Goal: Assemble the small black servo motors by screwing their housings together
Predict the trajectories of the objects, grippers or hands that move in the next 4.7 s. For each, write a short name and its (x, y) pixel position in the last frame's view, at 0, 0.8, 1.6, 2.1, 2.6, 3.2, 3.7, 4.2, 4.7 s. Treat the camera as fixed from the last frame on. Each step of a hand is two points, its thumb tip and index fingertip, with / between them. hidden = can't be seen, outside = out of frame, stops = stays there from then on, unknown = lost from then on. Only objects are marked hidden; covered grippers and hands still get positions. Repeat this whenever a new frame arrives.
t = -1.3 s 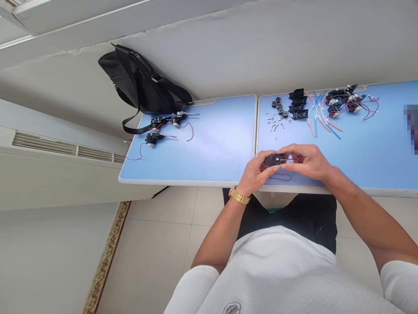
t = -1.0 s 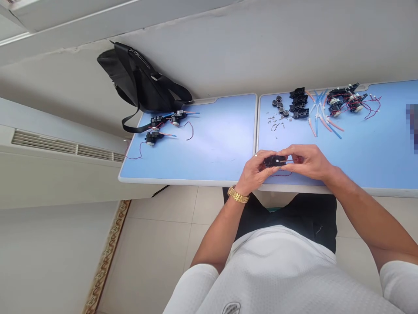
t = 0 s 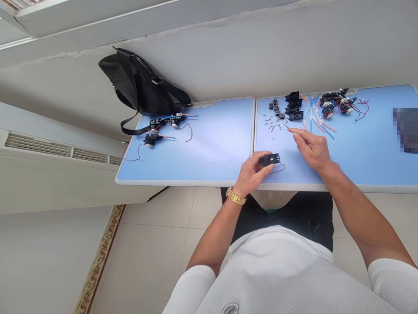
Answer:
thin screwdriver: (295, 134) (303, 114) (293, 134) (294, 133) (291, 133) (288, 140) stops
tiny screw: (273, 139) (273, 139) (273, 139) (273, 139) (270, 138) (266, 150) (267, 150) (271, 153) (271, 153)
right hand: (293, 134)/(287, 133) (300, 117)/(302, 116) (293, 135)/(292, 137) (294, 135)/(292, 136) (289, 130)/(296, 136) (283, 138)/(290, 143) (284, 139)/(291, 143) stops

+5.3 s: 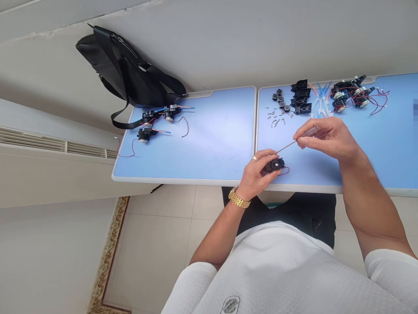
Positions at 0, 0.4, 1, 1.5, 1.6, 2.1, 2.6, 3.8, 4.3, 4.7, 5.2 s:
thin screwdriver: (298, 140) (298, 142) (297, 143) (297, 141) (298, 140) (310, 143) (307, 149) (306, 151) stops
right hand: (294, 141)/(296, 142) (293, 141)/(298, 145) (296, 140)/(296, 144) (296, 139)/(298, 144) (297, 136)/(300, 142) (311, 139)/(312, 144) (306, 144)/(307, 149) (308, 148)/(308, 152) (307, 150)/(307, 153) (308, 156)/(306, 156) (311, 154)/(309, 154)

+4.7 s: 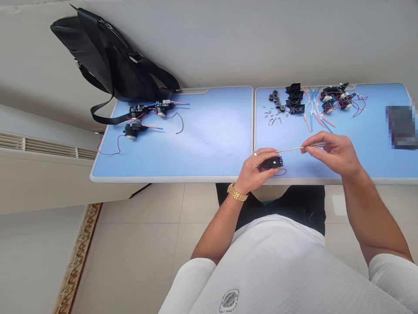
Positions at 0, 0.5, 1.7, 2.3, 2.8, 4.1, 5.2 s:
thin screwdriver: (302, 147) (304, 146) (300, 154) (299, 154) (300, 157) stops
right hand: (305, 149)/(303, 149) (308, 147)/(306, 147) (302, 150)/(301, 157) (300, 154)/(299, 161) (301, 156)/(297, 164) stops

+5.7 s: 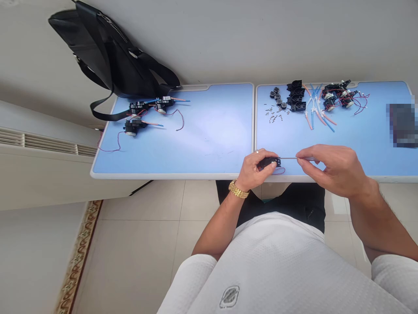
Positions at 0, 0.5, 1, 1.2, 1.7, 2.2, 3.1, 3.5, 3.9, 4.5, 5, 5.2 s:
small black servo motor: (270, 162) (269, 164) (268, 163) (268, 162) (269, 163) (270, 165) (262, 162) (256, 161) (255, 160) stops
thin screwdriver: (301, 158) (300, 161) (299, 161) (300, 159) (302, 157) (301, 157) (295, 156) (289, 158) (284, 158) (282, 158) (279, 164) (279, 164)
left hand: (277, 163)/(278, 159) (276, 163)/(277, 162) (275, 162)/(276, 161) (275, 161)/(277, 159) (276, 161)/(279, 156) (277, 159)/(277, 161) (262, 149)/(267, 156) (257, 147)/(262, 155) (255, 147)/(262, 153) (254, 147)/(262, 154) (253, 146)/(261, 151) (253, 146)/(261, 150)
right hand: (302, 158)/(299, 164) (301, 160)/(298, 166) (301, 160)/(298, 166) (302, 159)/(299, 167) (306, 156)/(302, 164) (305, 156)/(302, 164) (298, 157)/(294, 160) (292, 160)/(287, 161) (288, 161)/(283, 161) (287, 161)/(281, 161) (283, 168)/(274, 168) (281, 166)/(275, 166)

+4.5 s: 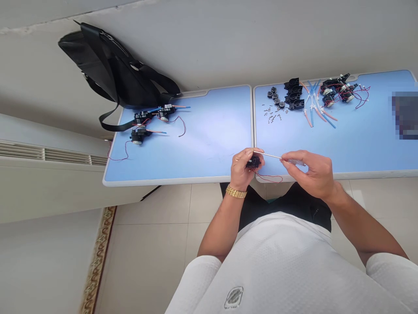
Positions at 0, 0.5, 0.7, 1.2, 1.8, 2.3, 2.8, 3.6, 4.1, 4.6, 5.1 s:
small black servo motor: (253, 161) (253, 161) (253, 160) (255, 160) (262, 155) (272, 160) (273, 162) stops
thin screwdriver: (281, 158) (277, 164) (278, 164) (277, 163) (300, 156) (311, 161) (304, 161) (299, 160) (297, 159) stops
tiny screw: hidden hidden hidden hidden (270, 140) (277, 153) hidden hidden hidden hidden hidden
left hand: (253, 148)/(261, 155) (252, 148)/(260, 152) (251, 148)/(260, 151) (252, 147)/(263, 147) (272, 157)/(268, 146) (280, 162)/(278, 154) (283, 164)/(280, 155) stops
right hand: (285, 160)/(280, 161) (282, 168)/(272, 169) (280, 166)/(275, 166) (279, 166)/(276, 164) (301, 161)/(300, 156) (315, 162)/(308, 166) (306, 160)/(302, 166) (301, 160)/(297, 165) (299, 162)/(294, 160) (291, 161)/(302, 166) (292, 157)/(304, 164)

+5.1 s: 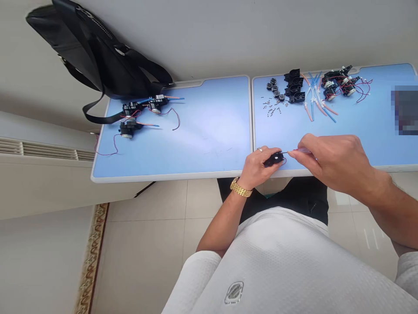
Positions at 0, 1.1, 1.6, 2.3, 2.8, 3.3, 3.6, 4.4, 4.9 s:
right hand: (293, 152)/(305, 158) (292, 152)/(308, 158) (291, 152)/(302, 156) (289, 150)/(295, 148) (288, 148)/(300, 148) (286, 150)/(304, 155) (293, 152)/(295, 157) (286, 151)/(305, 157) (290, 150)/(304, 157)

